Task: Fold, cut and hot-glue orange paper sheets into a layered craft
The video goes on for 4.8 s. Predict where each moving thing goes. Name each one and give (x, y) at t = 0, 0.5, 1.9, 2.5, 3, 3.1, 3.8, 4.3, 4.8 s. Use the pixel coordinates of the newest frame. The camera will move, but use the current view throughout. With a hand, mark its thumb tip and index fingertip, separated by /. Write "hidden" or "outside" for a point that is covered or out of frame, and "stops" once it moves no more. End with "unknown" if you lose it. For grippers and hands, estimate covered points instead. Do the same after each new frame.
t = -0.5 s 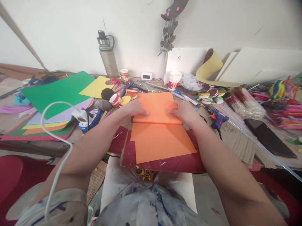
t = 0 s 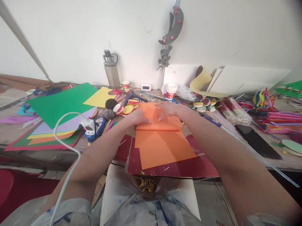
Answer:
orange paper sheet (folded in half): (159, 119) (158, 119) (158, 118) (166, 98) (159, 103) (161, 104) (161, 105) (164, 105) (164, 105)
left hand: (151, 122)/(144, 120) (150, 121)/(144, 119) (148, 118)/(143, 116) (149, 96)/(145, 95) (151, 100)/(149, 100) (153, 103)/(151, 101) (155, 107)/(150, 102) (155, 105)/(154, 107) (156, 107)/(153, 109)
right hand: (160, 120)/(154, 105) (160, 121)/(156, 108) (160, 111)/(158, 109) (171, 99)/(171, 96) (169, 99)/(170, 94) (171, 99)/(172, 96) (170, 102)/(172, 98) (174, 99)/(175, 97) (174, 100)/(176, 98)

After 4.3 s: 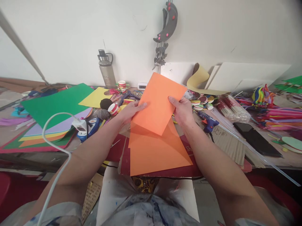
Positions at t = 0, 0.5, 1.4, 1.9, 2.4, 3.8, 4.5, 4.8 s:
orange paper sheet (folded in half): (158, 104) (158, 103) (159, 103) (158, 102) (157, 125) (156, 120) (156, 119) (154, 116)
left hand: (149, 104)/(149, 107) (150, 106)/(148, 108) (149, 103)/(147, 108) (144, 101)/(143, 106) (155, 112)/(144, 117) (145, 114)/(141, 117) (143, 110)/(137, 113) (141, 106)/(137, 108)
right hand: (168, 97)/(169, 96) (168, 98)/(171, 97) (170, 99)/(172, 96) (174, 96)/(175, 92) (152, 106)/(149, 109) (176, 93)/(177, 98) (167, 109)/(167, 109) (166, 111)/(165, 110)

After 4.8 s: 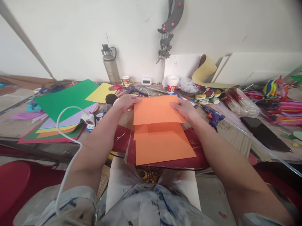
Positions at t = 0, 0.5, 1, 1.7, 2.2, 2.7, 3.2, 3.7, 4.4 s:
orange paper sheet (folded in half): (158, 110) (157, 118) (156, 119) (156, 119) (155, 121) stops
left hand: (145, 100)/(141, 102) (151, 105)/(149, 103) (161, 127)/(159, 113) stops
right hand: (170, 105)/(169, 105) (167, 109)/(170, 105) (176, 102)/(177, 99) (172, 106)/(170, 107) (176, 105)/(174, 106) (174, 107)/(172, 108) (173, 108)/(171, 110) stops

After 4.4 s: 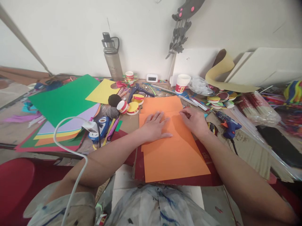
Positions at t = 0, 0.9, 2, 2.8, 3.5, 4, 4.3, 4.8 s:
blue hot glue gun: (230, 124) (230, 124) (230, 124) (230, 124) (230, 121) (245, 110) (255, 102) (203, 85)
right hand: (182, 114)/(180, 116) (182, 114)/(180, 116) (182, 113)/(180, 116) (187, 108)/(184, 110) (223, 125)/(232, 128) unknown

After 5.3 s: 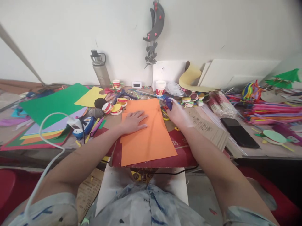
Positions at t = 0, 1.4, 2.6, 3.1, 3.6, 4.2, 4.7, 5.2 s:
blue hot glue gun: (168, 103) (183, 99) (163, 103) (161, 104) (164, 102) (160, 102) stops
small green paper strip: hidden hidden (132, 143) (135, 152) (135, 152) (134, 153) (115, 118) (111, 121)
left hand: (147, 125)/(147, 116) (148, 125)/(148, 116) (187, 87)/(189, 88) (178, 98)/(181, 100) (155, 116)/(156, 116) (131, 156)/(130, 154) (113, 122)/(112, 121) (114, 116)/(110, 120)
right hand: (169, 109)/(169, 103) (183, 106)/(185, 100) (158, 109)/(157, 104) (156, 111)/(155, 108) (158, 109)/(158, 105) stops

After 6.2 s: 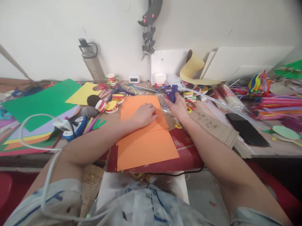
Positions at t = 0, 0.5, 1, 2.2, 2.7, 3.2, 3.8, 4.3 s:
left hand: (156, 116)/(154, 114) (159, 130)/(156, 122) (157, 129)/(157, 123) (157, 128)/(155, 127) (154, 128)/(155, 127) (156, 131)/(155, 127) stops

